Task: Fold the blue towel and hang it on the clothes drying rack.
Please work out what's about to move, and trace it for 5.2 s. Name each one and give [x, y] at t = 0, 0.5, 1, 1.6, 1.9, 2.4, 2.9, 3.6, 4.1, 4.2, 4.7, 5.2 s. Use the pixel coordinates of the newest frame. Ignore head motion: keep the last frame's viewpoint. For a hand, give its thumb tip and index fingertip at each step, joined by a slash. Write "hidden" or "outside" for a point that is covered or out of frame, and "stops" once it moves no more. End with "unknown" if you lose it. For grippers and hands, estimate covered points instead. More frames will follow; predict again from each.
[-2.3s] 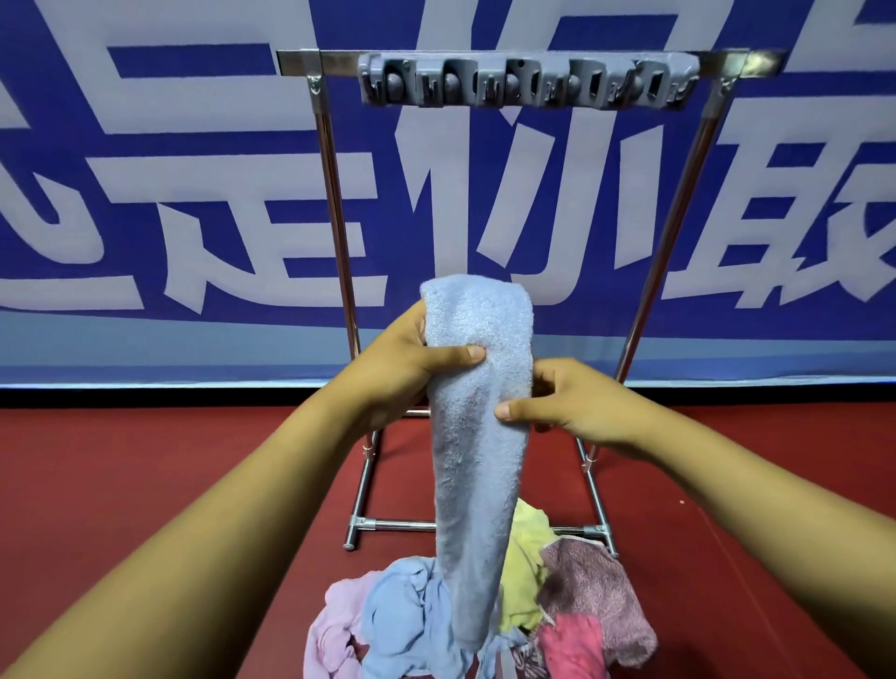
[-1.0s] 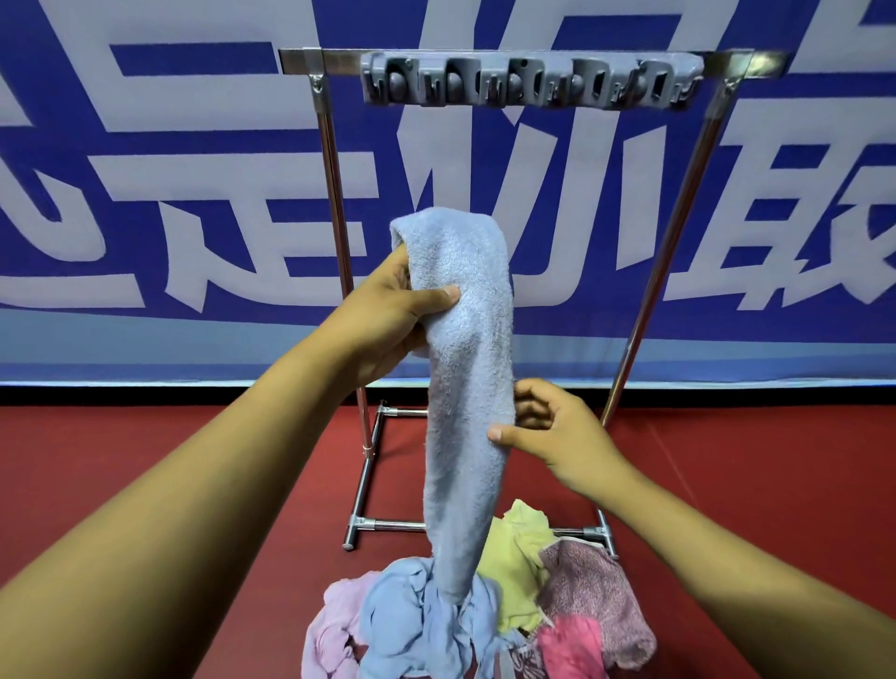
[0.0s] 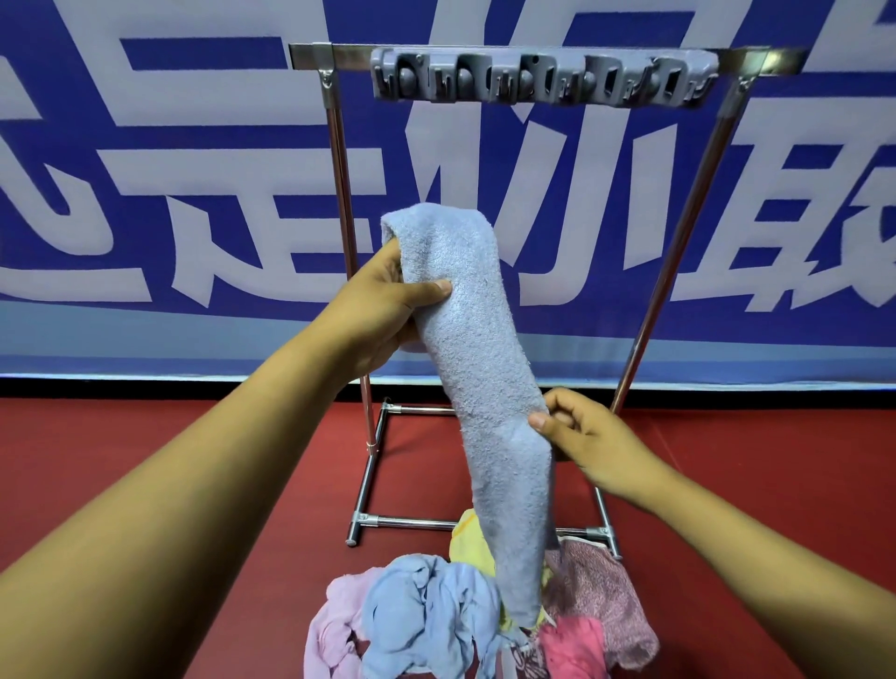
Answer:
blue towel with striped end: [486, 385] [493, 386] [482, 385] [476, 415] [474, 402] [484, 395] [489, 409] [492, 409] [483, 416] [477, 416] [497, 410] [477, 416]
left hand: [449, 287]/[452, 241] [480, 291]/[486, 261] [489, 345]/[482, 287] [480, 355]/[483, 322] [479, 352]/[485, 315] [468, 313]/[469, 299] [488, 365]/[477, 318] [482, 359]/[491, 309] [475, 341]/[490, 315] [476, 341]/[490, 313] [483, 371]/[462, 335] [483, 372]/[482, 316]
right hand: [527, 416]/[531, 426] [512, 396]/[499, 375] [508, 319]/[488, 318] [502, 339]/[497, 321] [505, 333]/[499, 331] [499, 362]/[492, 353] [501, 343]/[492, 321] [514, 328]/[498, 325] [521, 328]/[514, 326] [515, 347]/[508, 328] [517, 323]/[533, 307] [513, 342]/[507, 298]

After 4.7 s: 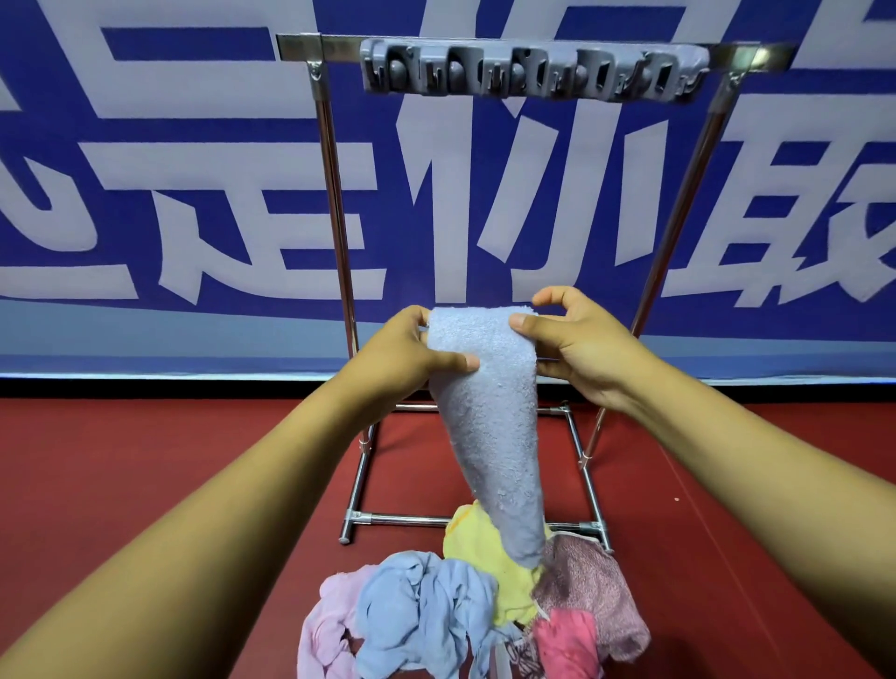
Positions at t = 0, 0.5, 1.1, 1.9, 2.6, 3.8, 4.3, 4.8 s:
blue towel with striped end: [490, 406] [470, 412] [468, 408] [478, 382] [467, 346] [445, 338] [410, 278] [394, 225]
left hand: [476, 367]/[454, 330] [476, 368]/[474, 312] [482, 322]/[486, 312] [487, 318]/[498, 326] [421, 318]/[426, 328] [419, 269]/[443, 287] [381, 232]/[388, 255] [345, 170]/[365, 181]
right hand: [509, 319]/[525, 302] [505, 338]/[500, 293] [507, 349]/[507, 306] [504, 328]/[511, 344] [494, 290]/[498, 299] [461, 286]/[468, 313] [441, 211]/[424, 232] [410, 164]/[398, 180]

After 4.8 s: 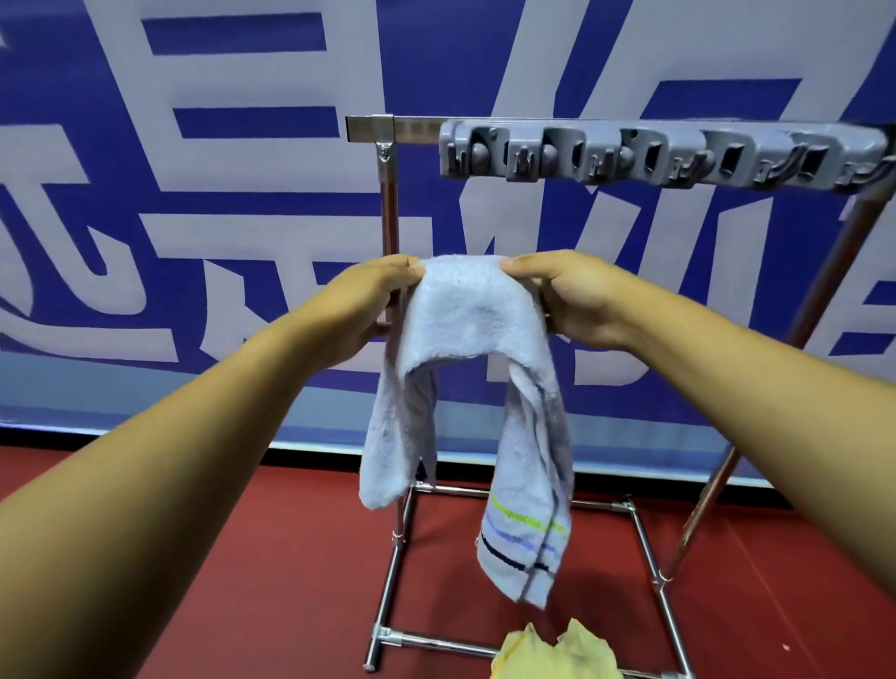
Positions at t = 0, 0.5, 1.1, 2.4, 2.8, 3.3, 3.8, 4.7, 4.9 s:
blue towel with striped end: [472, 336] [451, 222] [452, 240] [459, 291] [456, 286] [457, 295] [459, 293] [472, 296] [468, 282]
left hand: [418, 271]/[438, 280] [406, 167]/[422, 177] [415, 133]/[425, 119] [455, 201]/[447, 196] [455, 232]/[452, 223] [439, 256]/[441, 248] [461, 214]/[432, 159] [462, 208]/[439, 152] [439, 181]/[430, 146]
right hand: [499, 267]/[480, 281] [488, 177]/[484, 162] [472, 145]/[454, 128] [456, 190]/[459, 190] [454, 199]/[462, 188] [467, 243]/[474, 232] [456, 210]/[488, 191] [485, 171]/[482, 155] [480, 176]/[476, 163]

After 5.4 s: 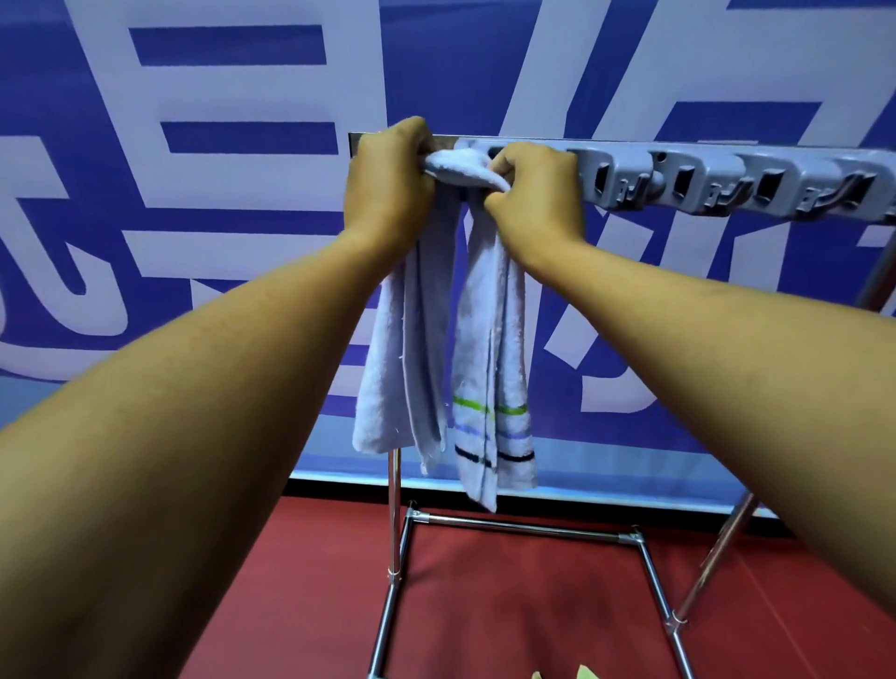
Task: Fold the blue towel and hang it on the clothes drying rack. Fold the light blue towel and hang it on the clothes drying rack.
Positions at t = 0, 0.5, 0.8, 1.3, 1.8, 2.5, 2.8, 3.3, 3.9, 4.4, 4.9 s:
blue towel with striped end: [469, 315] [474, 305] [461, 309] [473, 312] [499, 376] stops
left hand: [401, 170]/[423, 165] [419, 211]/[437, 202] [427, 245]/[444, 235] [448, 349]/[445, 328] [479, 603]/[477, 573] outside outside outside outside outside outside
right hand: [508, 192]/[490, 181] [501, 233]/[491, 211] [487, 259]/[486, 252] [475, 352]/[482, 331] [601, 635]/[598, 628] outside outside outside outside outside outside

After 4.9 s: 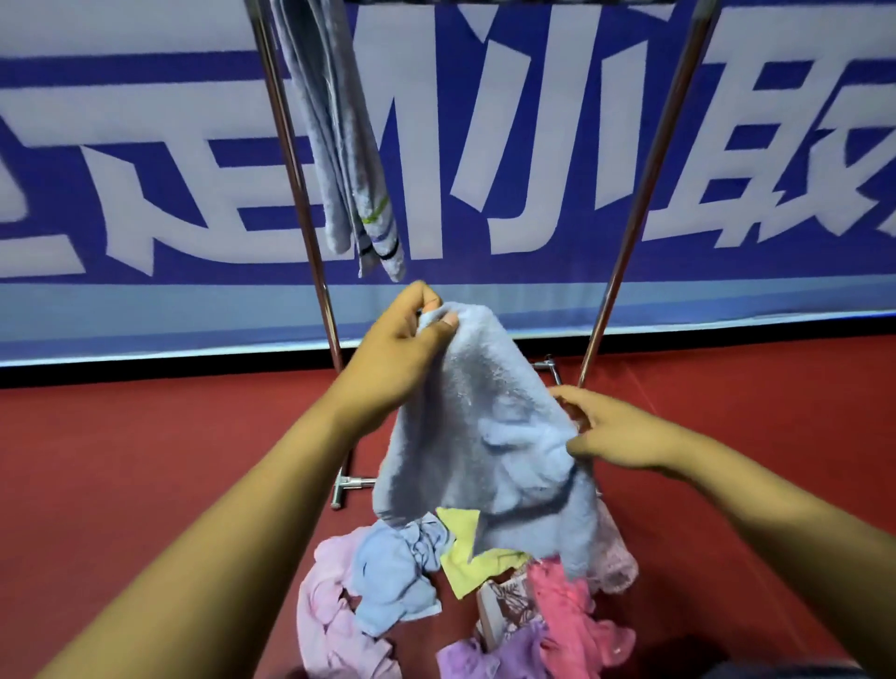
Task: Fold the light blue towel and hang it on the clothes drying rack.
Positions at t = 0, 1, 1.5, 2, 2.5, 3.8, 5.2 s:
plain light blue towel: [483, 441] [503, 455] [502, 473] [490, 389] [510, 412] [456, 392] [469, 393]
left hand: [454, 311]/[432, 326] [459, 316]/[453, 336] [512, 321]/[470, 306] [432, 375]/[436, 379] [455, 366]/[439, 370] [282, 259]/[286, 262] [316, 234]/[331, 232]
right hand: [563, 450]/[526, 408] [560, 348]/[531, 345] [474, 347]/[483, 361] [524, 258]/[511, 276] [584, 212]/[562, 219] [675, 238]/[665, 230] [619, 198]/[630, 203]

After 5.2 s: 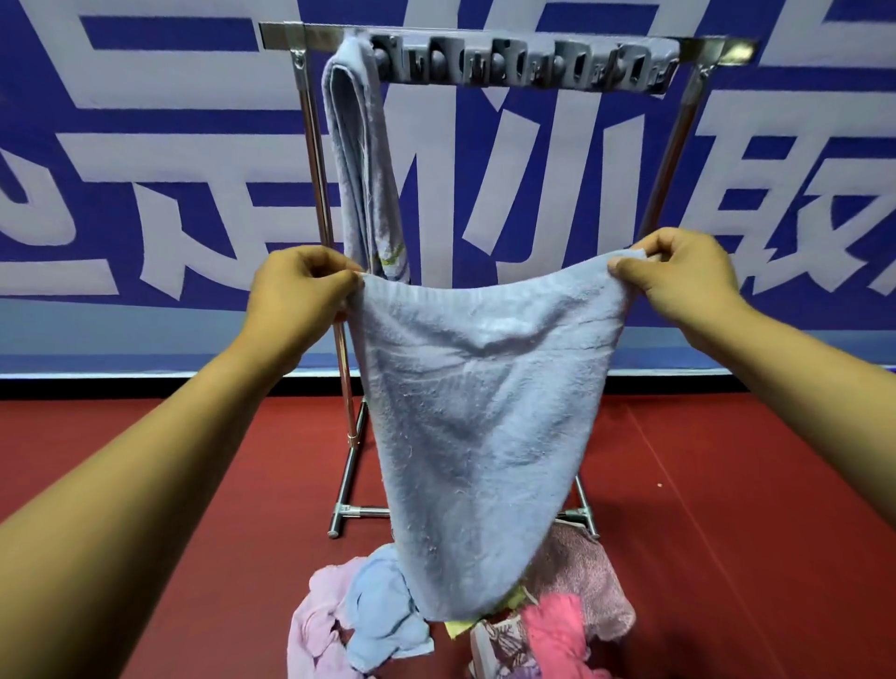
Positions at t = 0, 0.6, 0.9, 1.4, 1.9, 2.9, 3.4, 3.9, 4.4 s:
plain light blue towel: [476, 420] [506, 436] [499, 437] [486, 445] [501, 403] [504, 386] [480, 375] [481, 393] [478, 392]
left hand: [351, 277]/[365, 277] [451, 297]/[458, 290] [478, 298]/[485, 287] [497, 305]/[486, 281] [469, 390]/[468, 335] [424, 303]/[409, 295] [410, 257]/[397, 260] [396, 259]/[386, 261] [400, 237]/[393, 236]
right hand: [612, 257]/[622, 262] [552, 279]/[553, 288] [515, 297]/[502, 297] [503, 316]/[499, 305] [539, 280]/[524, 270] [593, 258]/[578, 249] [584, 243]/[567, 231] [566, 247]/[558, 232] [564, 235]/[567, 226]

